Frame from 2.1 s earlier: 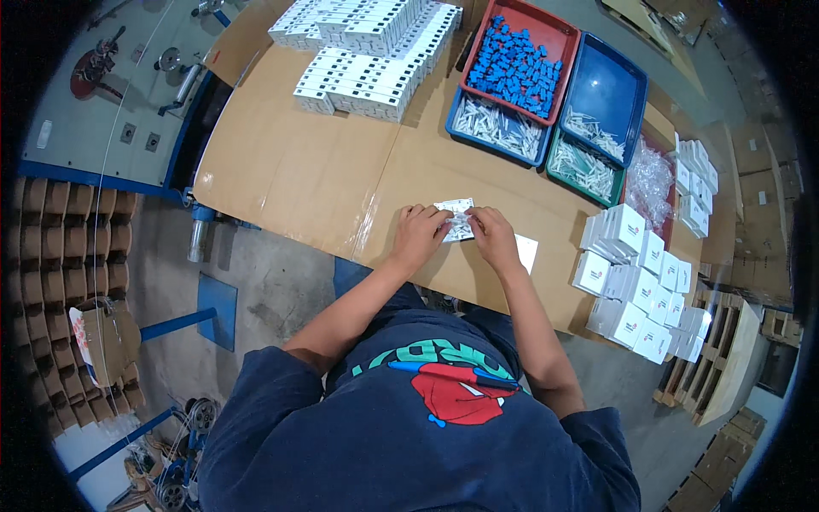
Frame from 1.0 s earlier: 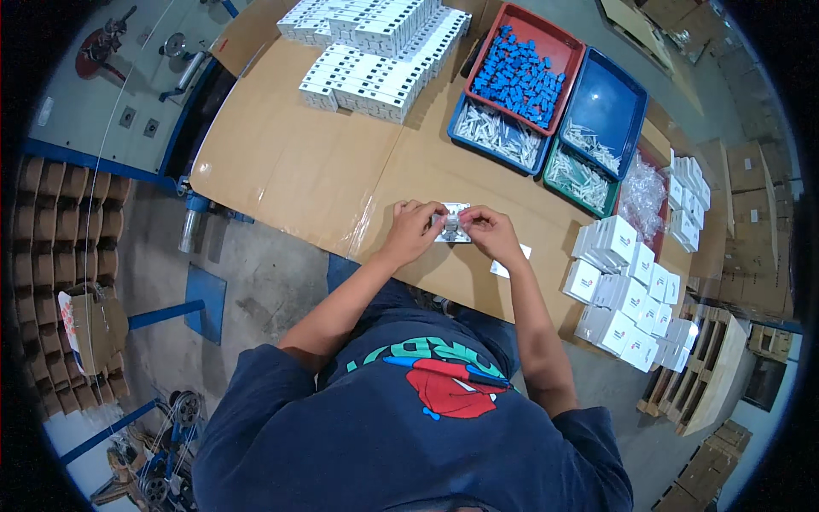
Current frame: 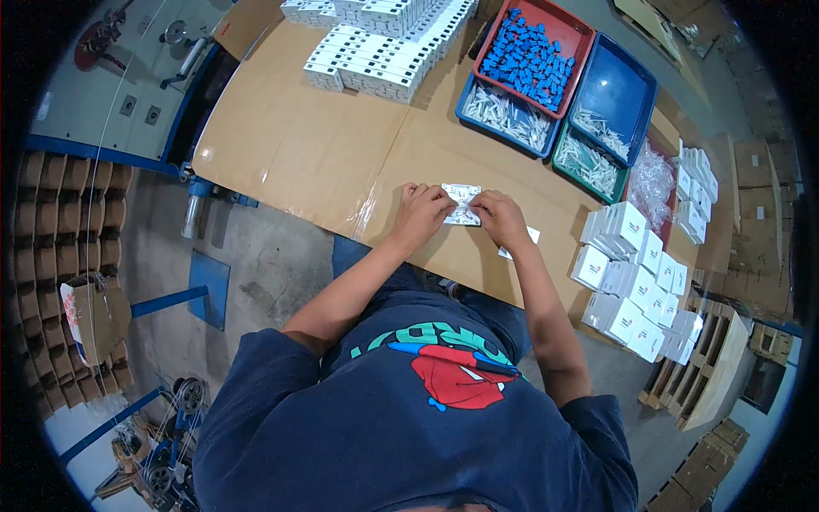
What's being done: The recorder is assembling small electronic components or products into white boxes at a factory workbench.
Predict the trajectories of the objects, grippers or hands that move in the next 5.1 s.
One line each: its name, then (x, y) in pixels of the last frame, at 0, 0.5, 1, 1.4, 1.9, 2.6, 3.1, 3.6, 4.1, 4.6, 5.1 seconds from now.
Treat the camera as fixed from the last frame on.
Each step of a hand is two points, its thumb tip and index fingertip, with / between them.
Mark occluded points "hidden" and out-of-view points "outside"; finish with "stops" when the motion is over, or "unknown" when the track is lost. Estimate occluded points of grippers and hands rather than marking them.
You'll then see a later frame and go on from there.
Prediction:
small blue connector: hidden hidden hidden hidden hidden hidden hidden hidden hidden (535, 85) (533, 143)
left hand: (447, 210)/(450, 205) (446, 235)/(452, 215) (448, 233)/(452, 216) (451, 238)/(453, 220) (454, 234)/(453, 192) (457, 236)/(453, 190) (461, 237)/(453, 186) stops
right hand: (476, 209)/(475, 206) (476, 229)/(473, 224) (473, 232)/(475, 230) (476, 229)/(481, 229) (480, 227)/(483, 222) (486, 231)/(481, 221) (508, 208)/(505, 203) (547, 102)/(545, 91) (525, 48)/(526, 38) (544, 81)/(550, 72) (524, 151)/(542, 138)

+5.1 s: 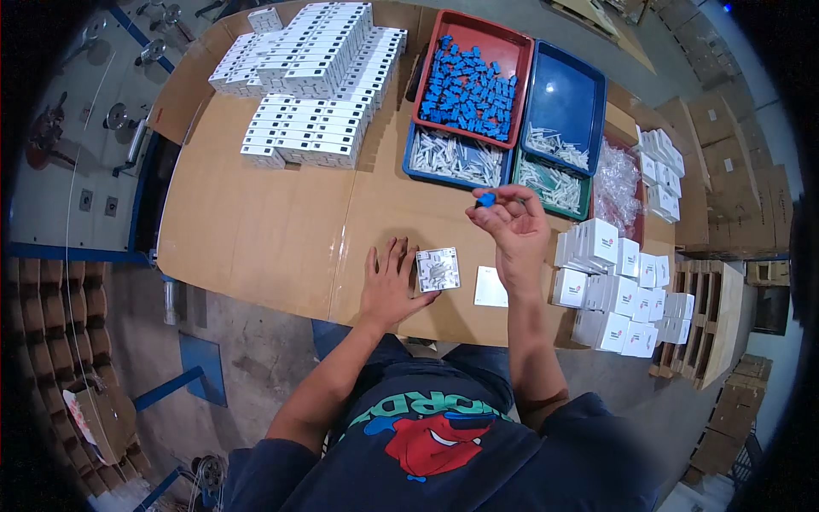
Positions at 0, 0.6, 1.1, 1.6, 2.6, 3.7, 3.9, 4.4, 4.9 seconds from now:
white square plastic box base: (438, 269) (438, 269) (438, 269) (438, 269) (438, 269) (457, 291) (452, 290) (455, 295) (442, 288)
white square lid with logo: (491, 287) (491, 287) (491, 287) (491, 287) (491, 287) (554, 294) (552, 295) (557, 302) (469, 314)
small clear plastic bag of parts: (438, 273) (438, 273) (438, 273) (438, 273) (438, 273) (457, 292) (453, 292) (453, 296) hidden
small blue connector: (486, 200) (473, 214) (427, 260) (424, 260) (422, 258) (439, 264) (433, 265) (437, 267) (446, 263)
left hand: (437, 292)/(412, 247) (437, 293)/(414, 247) (435, 293)/(413, 247) (434, 294)/(412, 247) (434, 293)/(413, 247) (458, 298)/(444, 248) (454, 295)/(448, 255) (424, 272)/(455, 250) (428, 269)/(464, 261)
right hand: (479, 212)/(495, 192) (483, 222)/(475, 198) (431, 268)/(428, 252) (428, 267)/(425, 251) (446, 280)/(446, 258) (559, 283)/(544, 253) (564, 282)/(543, 250) (601, 290)/(546, 242) (449, 330)/(468, 259)

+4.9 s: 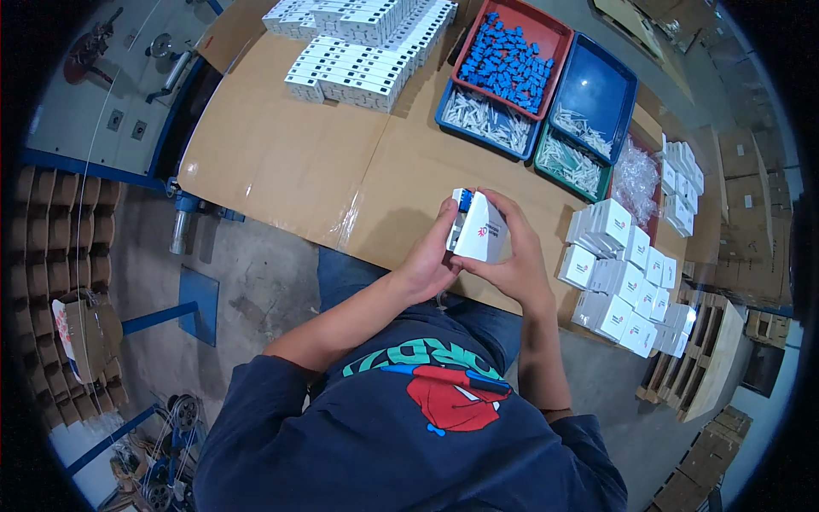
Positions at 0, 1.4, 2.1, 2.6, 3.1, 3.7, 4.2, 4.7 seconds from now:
white square plastic box base: (457, 223) (462, 223) (486, 217) (488, 221) (488, 225) (493, 242) (496, 258) (498, 251)
white square lid with logo: (482, 230) (483, 231) (482, 239) (485, 243) (485, 246) (493, 255) (497, 269) (499, 262)
left hand: (447, 200)/(481, 204) (479, 230)/(479, 203) (471, 242)/(473, 216) (474, 244)/(475, 217) (478, 239)/(474, 225) (480, 260)/(482, 227) (484, 276)/(490, 242) (481, 269)/(487, 237)
right hand: (458, 262)/(486, 193) (461, 265)/(487, 195) (478, 260)/(485, 234) (493, 243)/(503, 218) (492, 247)/(498, 228) (499, 264)/(510, 225) (504, 276)/(512, 248) (500, 274)/(514, 242)

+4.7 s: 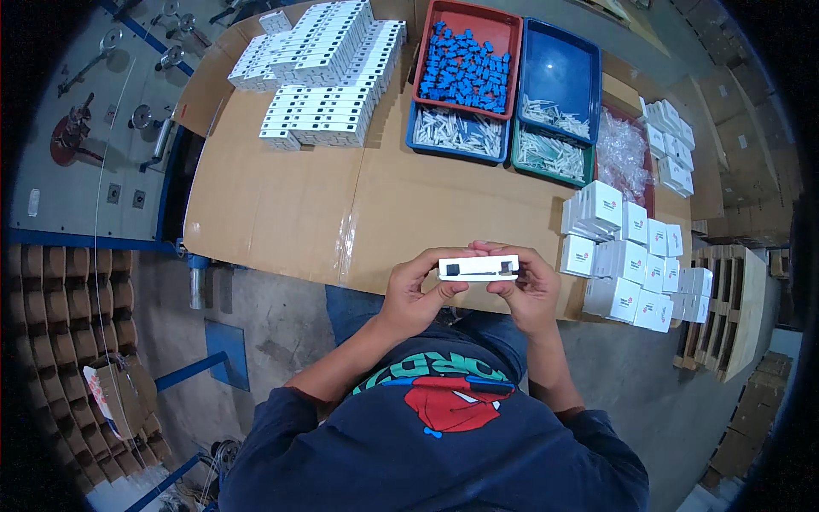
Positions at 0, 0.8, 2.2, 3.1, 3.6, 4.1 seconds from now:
white square plastic box base: (477, 265) (459, 224) (484, 241) (489, 230) (455, 232) (342, 94)
white square lid with logo: (479, 276) (462, 255) (483, 259) hidden hidden hidden
left hand: (464, 286)/(465, 254) (455, 249)/(450, 223) (460, 267)/(468, 236) (458, 246)/(454, 221) (414, 234)/(406, 219) (357, 230)/(342, 218)
right hand: (483, 287)/(491, 253) (473, 274)/(473, 248) (496, 262)/(489, 242) (489, 245)/(482, 231) (460, 242)/(462, 229) (352, 99)/(366, 79)

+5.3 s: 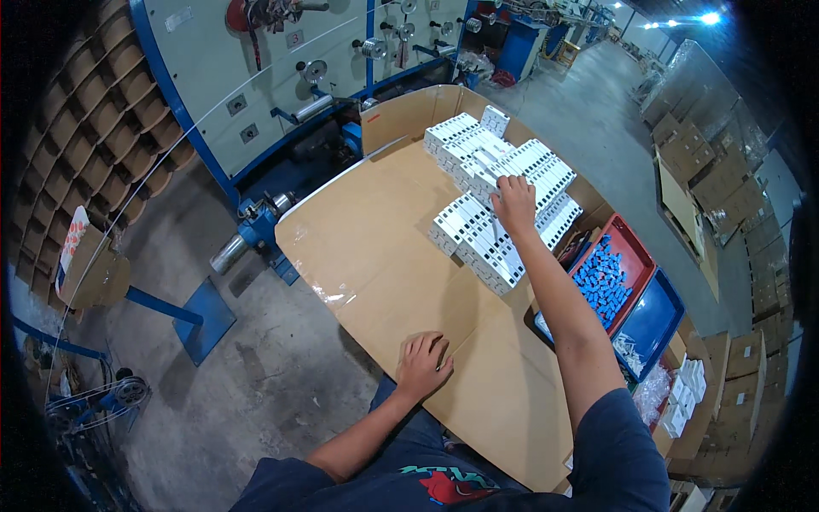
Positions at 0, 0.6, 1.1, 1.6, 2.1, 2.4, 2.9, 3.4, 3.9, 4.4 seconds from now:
left hand: (450, 359)/(445, 343) (449, 359)/(446, 343) (443, 355)/(440, 339) (436, 348)/(437, 334) (429, 344)/(432, 333) (457, 371)/(464, 358) (565, 493)/(599, 440) (552, 470)/(596, 453) (585, 451)/(584, 426) (584, 450)/(579, 434)
right hand: (494, 198)/(500, 186) (499, 197)/(507, 189) (494, 427)/(498, 422) (535, 455)/(545, 447) (556, 456)/(575, 453) (564, 471)/(580, 468) (561, 486)/(579, 481) (582, 475)/(592, 447) (562, 471)/(595, 444) (569, 471)/(597, 441)

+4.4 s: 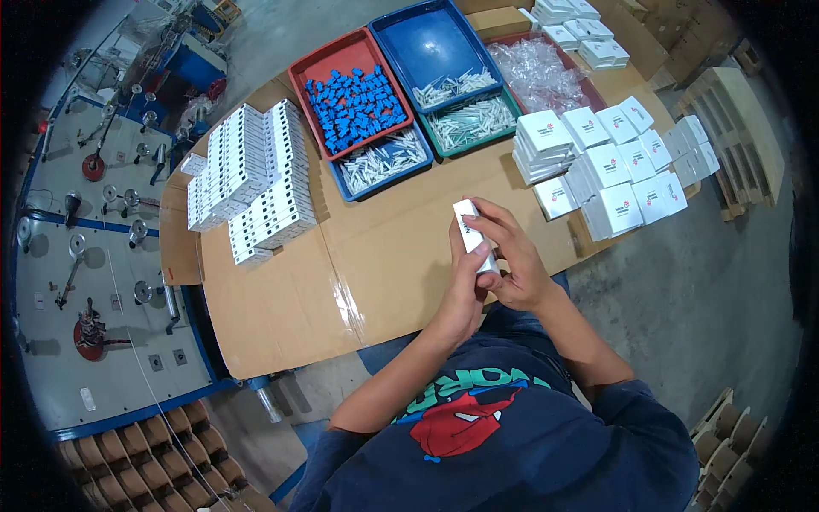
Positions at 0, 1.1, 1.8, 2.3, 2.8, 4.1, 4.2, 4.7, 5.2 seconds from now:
closed white square box with logo: (475, 236) (466, 248) (461, 248) (465, 228) (451, 257) (428, 258) (431, 249) stops
left hand: (474, 237)/(476, 216) (453, 250)/(478, 235) (451, 252)/(476, 237) (462, 234)/(471, 220) (432, 236)/(476, 230) (422, 279)/(407, 213) (378, 250)/(400, 217) (423, 249)/(455, 237) (419, 255)/(451, 239)
right hand: (474, 282)/(468, 217) (475, 288)/(455, 231) (478, 286)/(454, 233) (480, 247)/(461, 199) (450, 305)/(437, 229) (440, 286)/(428, 211) (434, 290)/(427, 217) (430, 297)/(419, 232) (433, 294)/(417, 240)

